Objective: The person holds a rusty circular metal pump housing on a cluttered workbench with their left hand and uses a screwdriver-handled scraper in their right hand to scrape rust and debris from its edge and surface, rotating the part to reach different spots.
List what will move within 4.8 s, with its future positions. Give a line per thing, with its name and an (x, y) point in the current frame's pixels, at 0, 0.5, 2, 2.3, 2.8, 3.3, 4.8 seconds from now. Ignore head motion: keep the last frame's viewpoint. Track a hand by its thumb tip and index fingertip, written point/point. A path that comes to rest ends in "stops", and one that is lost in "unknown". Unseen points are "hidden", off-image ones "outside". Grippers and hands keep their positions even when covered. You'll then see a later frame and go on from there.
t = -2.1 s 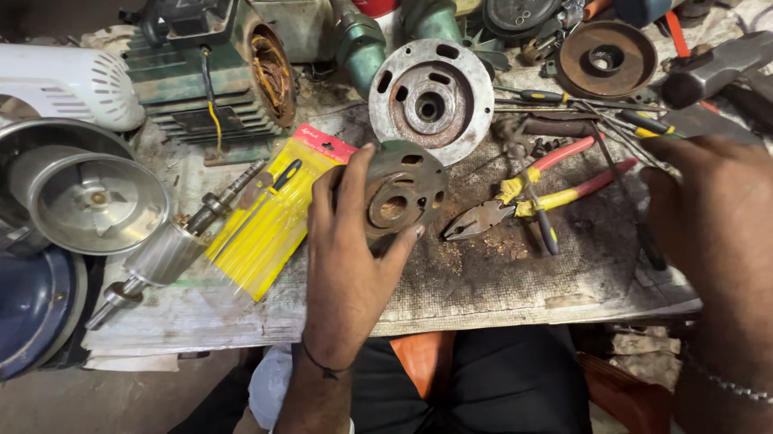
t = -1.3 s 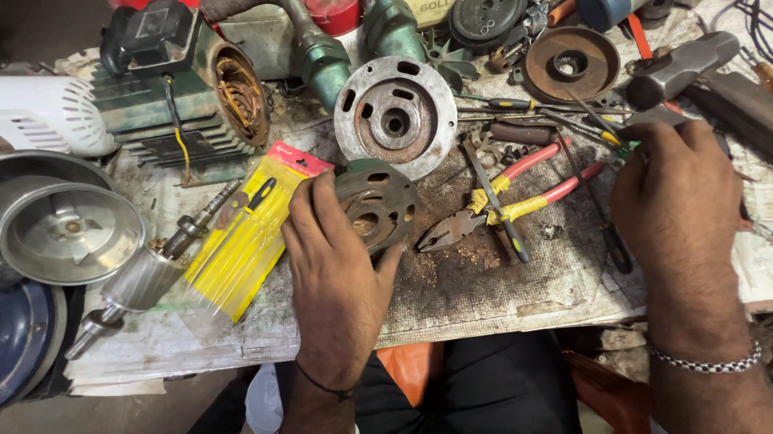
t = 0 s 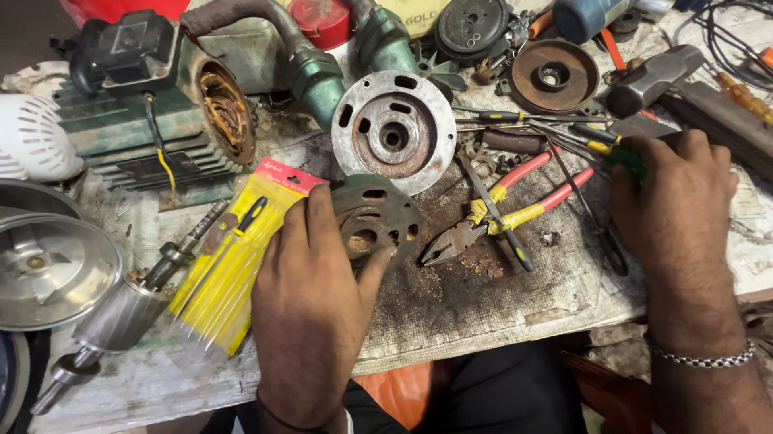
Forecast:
thin scraper with black and yellow handle: (490, 116) (490, 116) (530, 321) (486, 313) (471, 289) (491, 293) (519, 298)
left hand: (392, 249)/(321, 184) (386, 250)/(318, 188) (394, 242)/(326, 181) (394, 242)/(344, 171) (398, 239)/(348, 165) (391, 252)/(366, 166) (397, 261)/(374, 177)
right hand: (624, 175)/(635, 153) (620, 182)/(632, 154) (520, 306)/(525, 294) (487, 317)/(490, 303) (458, 283)/(449, 260) (459, 280)/(459, 261) (479, 269)/(471, 254)

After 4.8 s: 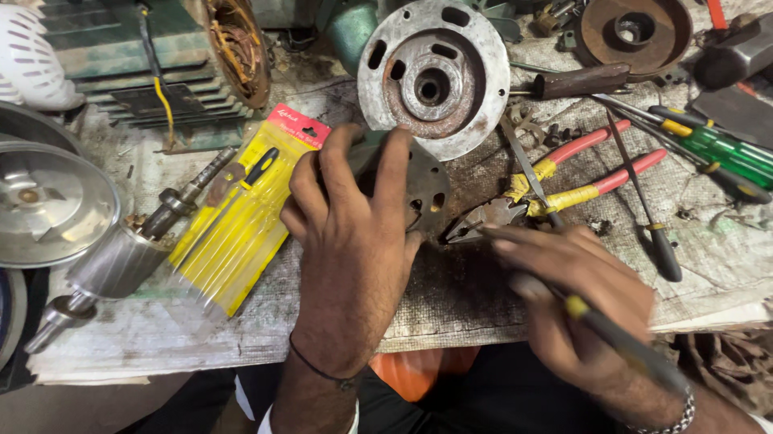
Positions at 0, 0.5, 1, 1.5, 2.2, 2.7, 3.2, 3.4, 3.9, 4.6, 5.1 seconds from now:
rusty circular pump housing: (393, 186) (408, 190) stops
thin scraper with black and yellow handle: (565, 299) (529, 292) (569, 293) (595, 296) (568, 285) (568, 287) (581, 292) (551, 285) (557, 284) (549, 270) (548, 275)
left hand: (418, 236)/(405, 137) (434, 252)/(439, 145) (433, 248)/(440, 137) (433, 249)/(437, 141) (434, 251)/(436, 138) (437, 252)/(437, 139) (434, 248)/(436, 137) (435, 248)/(438, 136) (432, 243)/(449, 136) (429, 244)/(421, 130) (428, 246)/(410, 128)
right hand: (515, 257)/(508, 239) (492, 274)/(489, 254) (531, 259)/(515, 245) (550, 260)/(535, 244) (521, 261)/(506, 245) (526, 262)/(507, 247) (537, 267)/(515, 245) (519, 267)/(500, 249) (524, 262)/(505, 244) (518, 259)/(492, 239) (505, 263)/(489, 243)

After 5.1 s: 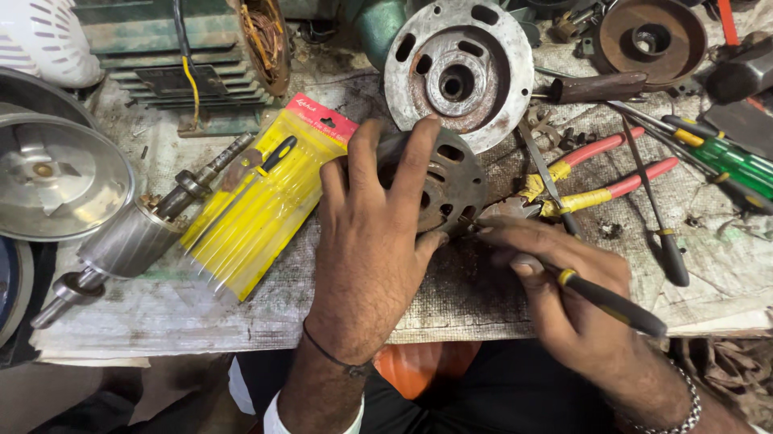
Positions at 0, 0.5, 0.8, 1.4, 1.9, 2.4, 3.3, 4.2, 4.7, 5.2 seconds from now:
thin scraper with black and yellow handle: (559, 272) (560, 271) (578, 270) (570, 273) (564, 278) (546, 282) (537, 299) (536, 303) (545, 304) (549, 296)
left hand: (440, 240)/(433, 121) (441, 240)/(431, 122) (442, 239)/(430, 120) (444, 239)/(432, 122) (443, 239)/(447, 119) (449, 234)/(437, 128) (447, 237)/(442, 129) (441, 220)/(449, 129) (440, 224)/(447, 129) (434, 219)/(451, 134)
right hand: (518, 260)/(502, 239) (522, 254)/(503, 235) (542, 253)/(517, 232) (544, 260)/(512, 239) (536, 260)/(507, 239) (515, 263)/(499, 239) (498, 262)/(497, 240) (505, 269)/(489, 240) (511, 270)/(489, 252) (510, 266)/(490, 248)

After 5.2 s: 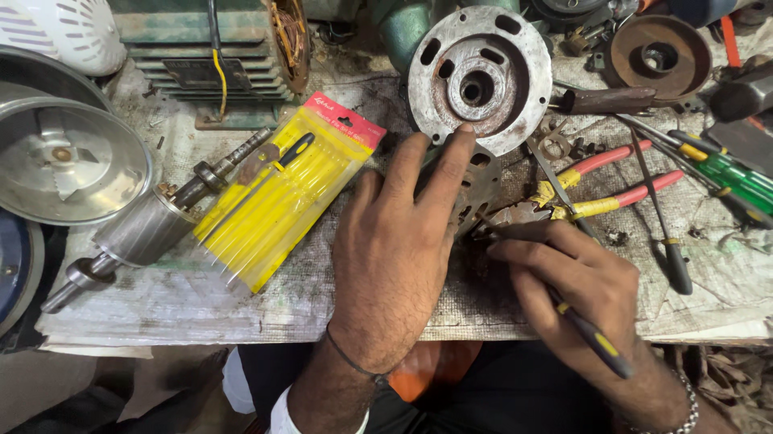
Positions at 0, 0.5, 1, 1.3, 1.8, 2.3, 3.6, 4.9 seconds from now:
thin scraper with black and yellow handle: (554, 298) (550, 300) (548, 304) (539, 309) (540, 310) (539, 310) (543, 300) (536, 302)

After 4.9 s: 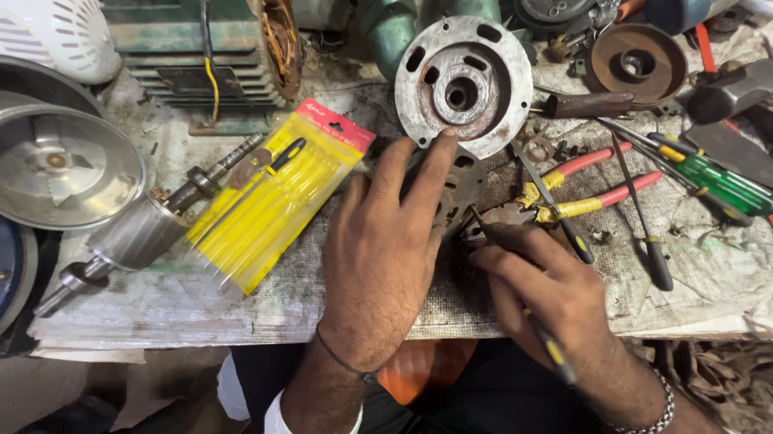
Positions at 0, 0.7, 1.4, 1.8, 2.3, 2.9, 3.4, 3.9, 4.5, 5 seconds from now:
thin scraper with black and yellow handle: (522, 300) (526, 299) (530, 299) (540, 296) (529, 295) (521, 300) (516, 300) (517, 298) (517, 297) (526, 295)
right hand: (500, 265)/(483, 249) (498, 272)/(481, 253) (503, 263)/(491, 251) (509, 260)/(495, 249) (500, 258)/(486, 245) (495, 268)/(480, 250) (488, 270)/(473, 247) (493, 267)/(477, 245) (484, 272)/(471, 253) (495, 265)/(482, 250)

